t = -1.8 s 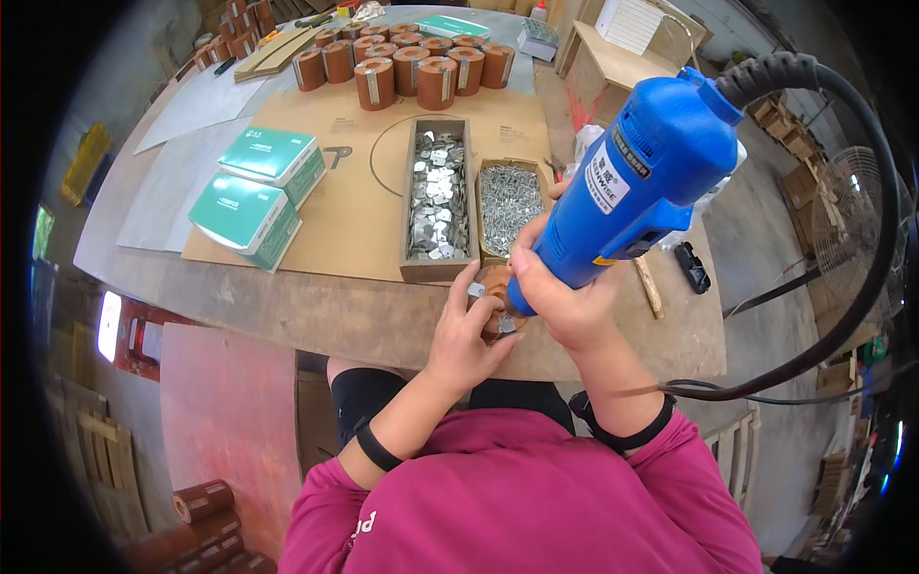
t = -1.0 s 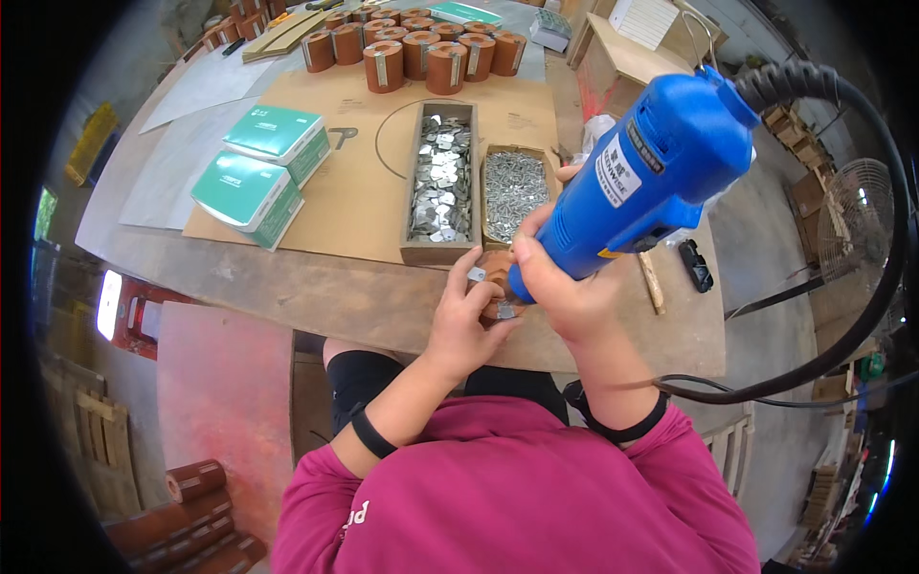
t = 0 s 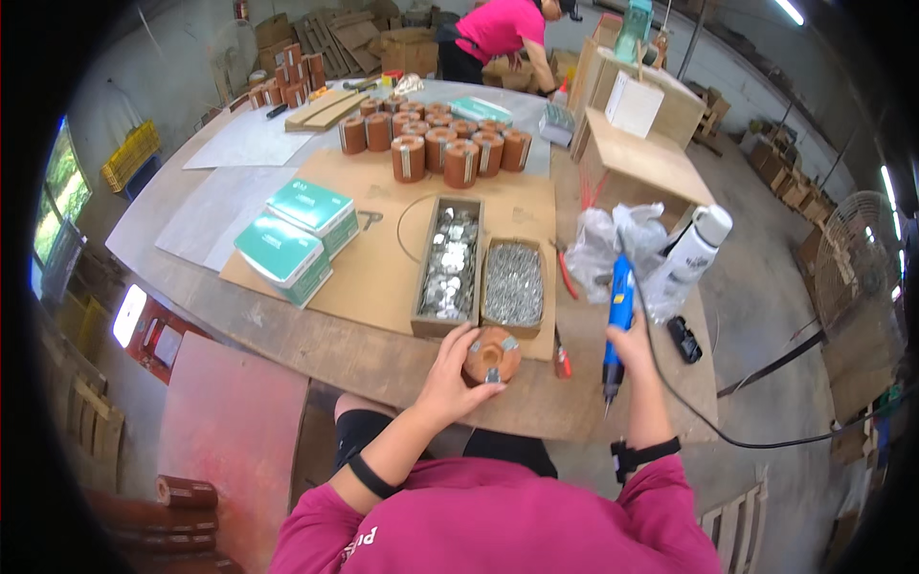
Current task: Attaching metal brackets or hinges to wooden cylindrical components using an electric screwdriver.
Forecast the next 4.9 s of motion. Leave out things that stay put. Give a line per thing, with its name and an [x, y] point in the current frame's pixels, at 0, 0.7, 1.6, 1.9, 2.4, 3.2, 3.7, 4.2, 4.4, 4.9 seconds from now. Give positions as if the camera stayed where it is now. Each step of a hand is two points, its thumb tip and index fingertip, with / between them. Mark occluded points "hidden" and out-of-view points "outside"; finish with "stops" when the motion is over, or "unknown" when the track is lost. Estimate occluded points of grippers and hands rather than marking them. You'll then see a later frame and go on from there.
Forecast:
blue electric screwdriver: [620, 309] [608, 334] stops
red-handled screwdriver: [561, 359] [561, 356] [543, 344] [499, 355] [478, 343] [453, 319] [452, 314] [456, 320] [464, 317] [465, 321]
left hand: [498, 387]/[475, 331] [496, 385]/[469, 338] [497, 385]/[487, 351] [498, 389]/[490, 361] stops
right hand: [606, 327]/[626, 307] [562, 370]/[577, 336] [593, 322]/[598, 310] [580, 316]/[560, 331] [554, 312]/[538, 333] [531, 312]/[527, 311] [515, 338]/[513, 339] [509, 305]/[502, 334] [513, 327]/[514, 357] [519, 319]/[515, 326]

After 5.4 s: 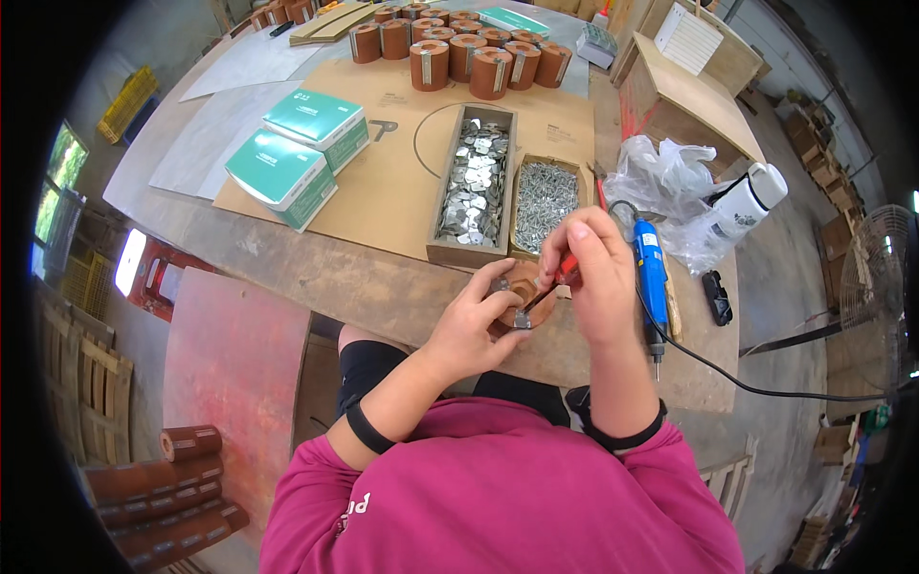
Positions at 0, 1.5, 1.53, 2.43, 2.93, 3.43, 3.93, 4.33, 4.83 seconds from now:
red-handled screwdriver: [557, 277] [545, 281] [548, 279] [586, 302] [561, 295] [546, 294] hidden hidden hidden
left hand: [523, 333]/[519, 305] [525, 335]/[529, 303] [526, 337]/[529, 304] [497, 335]/[504, 307] [515, 331]/[505, 304] [515, 338]/[508, 311] [498, 335]/[505, 298] [498, 327]/[499, 293] [498, 336]/[505, 287]
right hand: [580, 228]/[569, 252] [557, 270]/[541, 281] [557, 257]/[541, 269] [618, 254]/[616, 266] [577, 250]/[579, 260] [556, 250]/[549, 257] [499, 266]/[512, 276] [487, 253]/[495, 260] [469, 312]/[471, 307]

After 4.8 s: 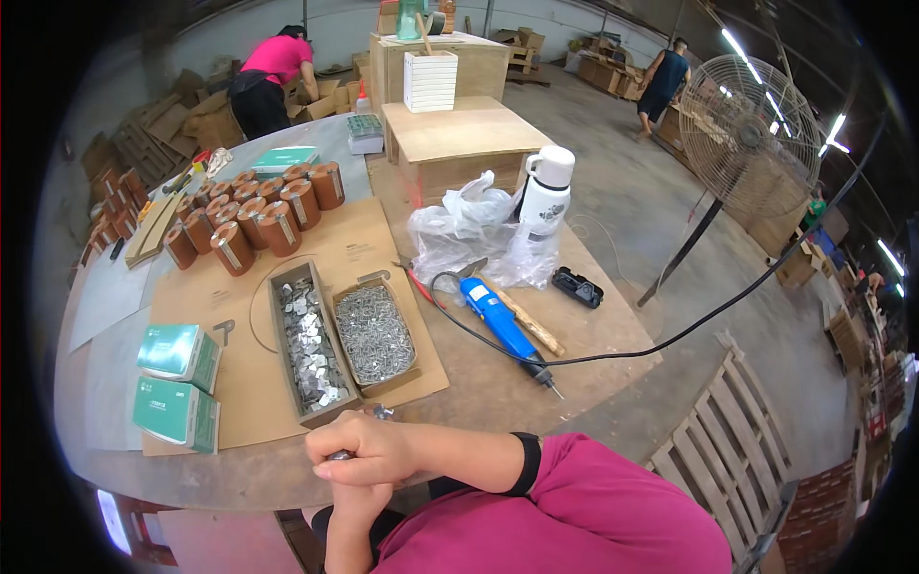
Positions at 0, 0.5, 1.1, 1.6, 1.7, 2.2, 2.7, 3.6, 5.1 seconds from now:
red-handled screwdriver: hidden hidden [471, 385] [479, 384] [476, 387] [479, 388] [475, 365] [473, 365] hidden
wooden cylinder with metal brackets: hidden [376, 444] [381, 436] [262, 369] [229, 326] [248, 251] [245, 249] [214, 265] [214, 265]
left hand: [393, 461]/[369, 424] [395, 461]/[377, 434] [400, 459]/[342, 431] [294, 398]/[245, 374] [262, 346]/[221, 331] [261, 265]/[235, 260] [252, 260]/[230, 262] [148, 459]/[122, 450] outside
right hand: [328, 478]/[333, 469] [354, 438]/[355, 433] [460, 387]/[467, 381] [469, 372]/[473, 368] [470, 370]/[473, 367] [468, 385]/[472, 380] [455, 385]/[460, 381] [466, 366]/[467, 361] [474, 335]/[474, 326]

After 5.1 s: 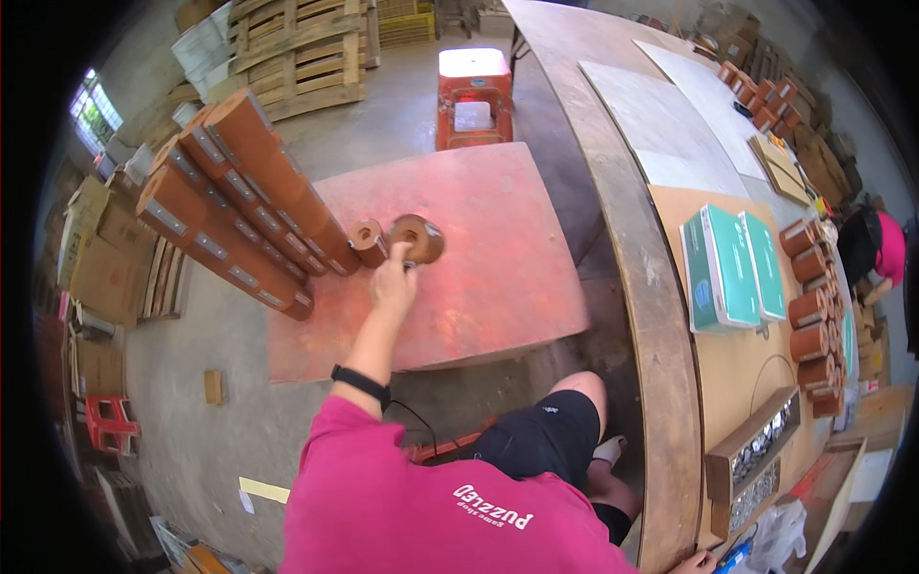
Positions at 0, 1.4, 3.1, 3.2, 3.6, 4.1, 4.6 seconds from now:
blue electric screwdriver: [735, 557] [735, 557] [735, 557] [735, 557] [715, 573] stops
wooden cylinder with metal brackets: [416, 240] [712, 536] [699, 522] stops
left hand: [416, 266]/[408, 245] [662, 537]/[713, 504] [666, 533]/[702, 492] [666, 533]/[702, 493] [729, 491]/[752, 461] [724, 435]/[731, 427] [730, 426]/[733, 424]
right hand: [707, 550]/[712, 548] [697, 548]/[700, 549] [695, 545]/[702, 542] [694, 545]/[702, 543] outside outside [675, 572]/[683, 573]

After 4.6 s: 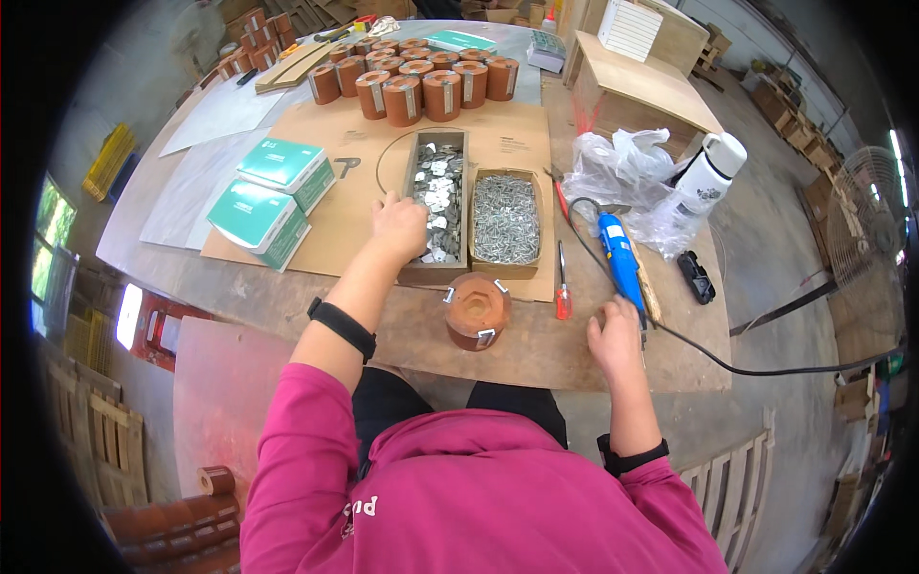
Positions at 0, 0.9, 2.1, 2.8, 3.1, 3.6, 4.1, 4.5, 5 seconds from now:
blue electric screwdriver: [623, 271] [624, 263] [623, 263] [607, 264] [610, 261] [612, 254] [718, 270] [726, 287] [723, 290]
left hand: [415, 235]/[417, 228] [469, 309]/[475, 302] [483, 345]/[481, 323] [485, 255]/[478, 241] [487, 248]/[480, 239] [499, 240]/[498, 236] [514, 324]/[511, 314] [505, 331]/[502, 324] [495, 333]/[491, 327]
right hand: [595, 320]/[607, 308] [616, 276]/[642, 249] [616, 280]/[642, 253] [600, 284]/[626, 266] [601, 280]/[626, 260] [599, 275]/[624, 258] [676, 265]/[701, 216] [681, 286]/[710, 231] [659, 293]/[698, 228]

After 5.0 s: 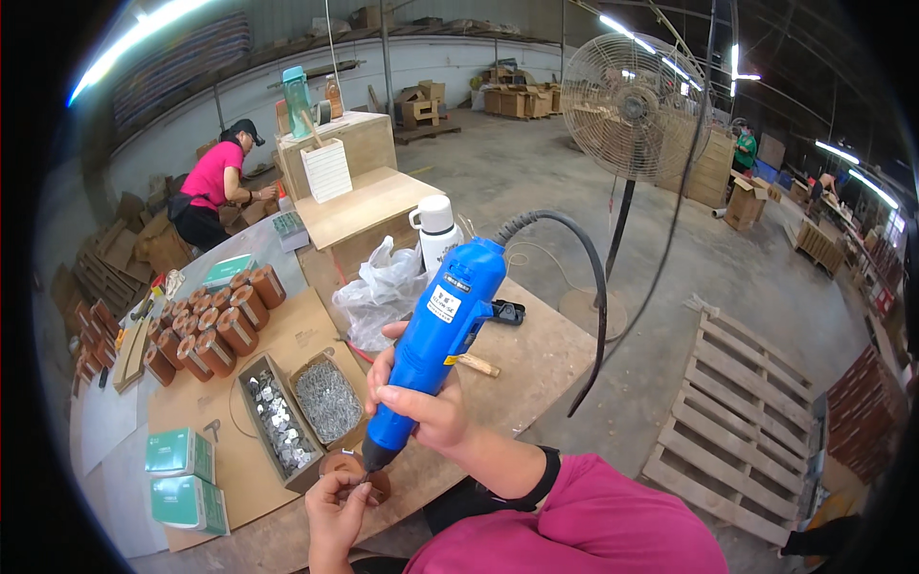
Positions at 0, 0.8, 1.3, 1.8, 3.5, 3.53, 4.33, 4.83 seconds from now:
blue electric screwdriver: [434, 347] [324, 387] [305, 392] [294, 390] [351, 367] [353, 367] [338, 384] [347, 375]
left hand: [366, 485]/[361, 483] [352, 501]/[353, 482] [361, 496]/[358, 475] [384, 487]/[349, 468] [387, 485]/[357, 476] stops
right hand: [384, 395]/[388, 326] [302, 454]/[284, 378] [297, 458]/[276, 394] [295, 462]/[273, 415] [327, 412]/[320, 353] [331, 408]/[324, 350] [319, 444]/[305, 388] [328, 423]/[320, 368]

